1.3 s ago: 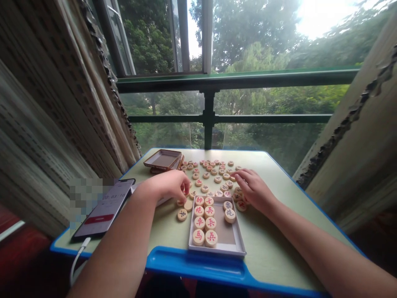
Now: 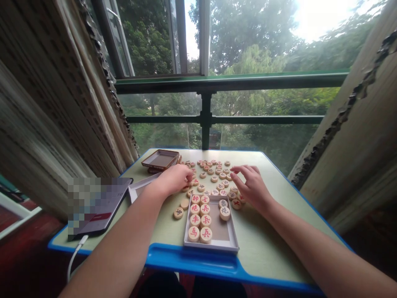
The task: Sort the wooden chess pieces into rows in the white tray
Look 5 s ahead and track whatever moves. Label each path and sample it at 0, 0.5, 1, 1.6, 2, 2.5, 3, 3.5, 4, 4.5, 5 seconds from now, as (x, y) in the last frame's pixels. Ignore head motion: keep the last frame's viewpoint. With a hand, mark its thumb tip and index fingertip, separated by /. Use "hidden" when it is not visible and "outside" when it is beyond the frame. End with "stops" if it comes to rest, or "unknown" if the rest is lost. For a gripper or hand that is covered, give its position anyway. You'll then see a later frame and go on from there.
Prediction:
round wooden chess piece with black character: hidden hidden hidden hidden hidden hidden (213, 166) (230, 177) (226, 186) (226, 188) (224, 196)
round wooden chess piece: (184, 204) (184, 204) (187, 198) (188, 189) (186, 186) (185, 195) hidden hidden hidden hidden hidden
right hand: (232, 173)/(230, 172) (233, 172)/(231, 177) (232, 172)/(230, 176) (235, 171)/(232, 172) (234, 171)/(232, 174) (232, 175)/(230, 178) (210, 171)/(212, 169) (223, 184)/(223, 174) (224, 193)/(224, 183) (226, 193)/(225, 186) (223, 203)/(225, 195)

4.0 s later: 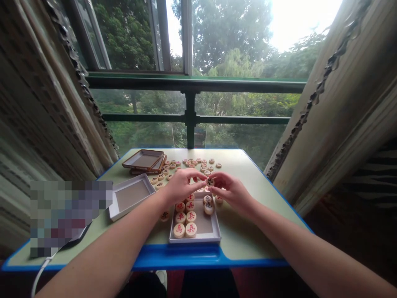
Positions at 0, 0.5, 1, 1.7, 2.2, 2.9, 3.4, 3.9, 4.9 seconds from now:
round wooden chess piece with black character: (210, 181) (210, 183) (208, 192) (209, 195) stops
left hand: (207, 183)/(208, 180) (208, 183)/(209, 180) (198, 185)/(203, 186) (206, 197)/(209, 196) (206, 199)/(208, 196) (192, 182)/(199, 180) (187, 182)/(193, 182) (188, 178)/(193, 176) (188, 182)/(192, 183)
right hand: (208, 188)/(208, 179) (209, 188)/(209, 181) (207, 197)/(209, 190) (207, 199)/(208, 193) (212, 196)/(209, 194) (215, 186)/(211, 186) (213, 183)/(208, 181) (222, 180)/(214, 177) (224, 180)/(216, 176)

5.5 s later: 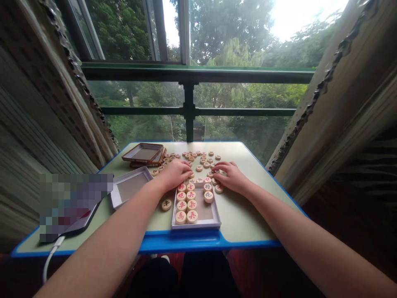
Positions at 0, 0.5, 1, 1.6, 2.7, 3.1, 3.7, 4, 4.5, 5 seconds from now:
round wooden chess piece with black character: hidden (214, 173) (215, 176) (210, 214) (210, 207) stops
left hand: (192, 172)/(193, 174) (192, 169)/(193, 171) (194, 167)/(194, 169) (194, 169)/(194, 172) (193, 171)/(191, 174) (192, 175)/(193, 174) (185, 168)/(193, 162) (190, 174)/(192, 172) (195, 177)/(197, 175) (186, 168)/(193, 168)
right hand: (213, 173)/(211, 171) (214, 172)/(214, 169) (216, 183)/(210, 172) (212, 220)/(208, 211) (213, 211)/(206, 211) (223, 170)/(221, 174) (221, 174)/(220, 173) (220, 175)/(218, 173) (218, 170)/(215, 165) (216, 169)/(212, 168)

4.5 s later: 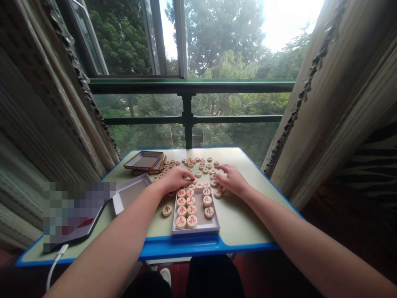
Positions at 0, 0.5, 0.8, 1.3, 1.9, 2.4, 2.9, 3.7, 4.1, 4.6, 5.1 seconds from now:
round wooden chess piece with black character: hidden hidden (215, 170) (206, 171) (204, 173) (205, 173) (208, 192) (210, 203) (209, 207) stops
left hand: (194, 182)/(196, 180) (186, 174)/(192, 174) (187, 172)/(192, 173) (202, 179)/(203, 172) (204, 179)/(202, 176) (205, 172)/(205, 179) (198, 172)/(195, 181) (196, 175)/(191, 177) (197, 175)/(190, 178) (197, 176)/(190, 179) (192, 169)/(191, 177)
right hand: (217, 175)/(213, 170) (214, 174)/(210, 174) (216, 171)/(213, 170) (207, 174)/(205, 169) (205, 177)/(203, 169) (205, 178)/(201, 171) (211, 197)/(207, 194) (213, 213)/(207, 208) (213, 215)/(207, 210) (213, 192)/(209, 193) (217, 180)/(215, 179)

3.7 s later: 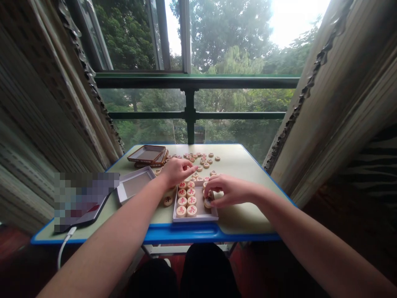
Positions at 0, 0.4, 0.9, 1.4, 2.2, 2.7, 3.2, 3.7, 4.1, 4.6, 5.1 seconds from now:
round wooden chess piece with black character: hidden hidden hidden hidden hidden hidden hidden (218, 162) (216, 163) (206, 170) (205, 171)
left hand: (197, 168)/(192, 171) (198, 168)/(192, 172) (198, 169)/(191, 172) (194, 163)/(192, 170) (189, 163)/(191, 166) (181, 170)/(191, 165) (183, 171)/(194, 168) (185, 172)/(197, 172) (195, 168)/(198, 167) (204, 169)/(203, 170) (204, 172)/(203, 175)
right hand: (212, 204)/(207, 199) (212, 205)/(207, 201) (213, 184)/(209, 185) (217, 174)/(215, 173) (219, 172)/(216, 171) (213, 168)/(208, 162) (209, 166)/(206, 166) (218, 164)/(217, 160) (209, 166)/(214, 163) (205, 175)/(206, 168) (207, 176)/(203, 171)

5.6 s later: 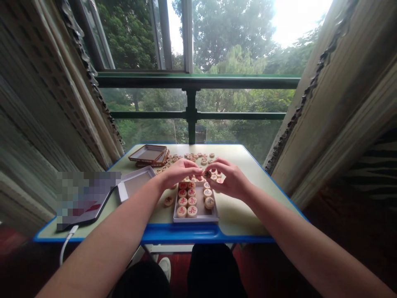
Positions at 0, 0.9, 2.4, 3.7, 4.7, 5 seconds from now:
round wooden chess piece with black character: (208, 174) (211, 209) (214, 213) stops
left hand: (203, 170)/(203, 174) (205, 185)/(204, 187) (202, 185)/(200, 188) (195, 168)/(199, 169) (186, 172)/(197, 174) (185, 172)/(197, 173)
right hand: (209, 178)/(206, 174) (212, 216)/(208, 208) (212, 222)/(204, 216) (219, 187)/(215, 187) (219, 168)/(214, 167) (220, 170)/(217, 171)

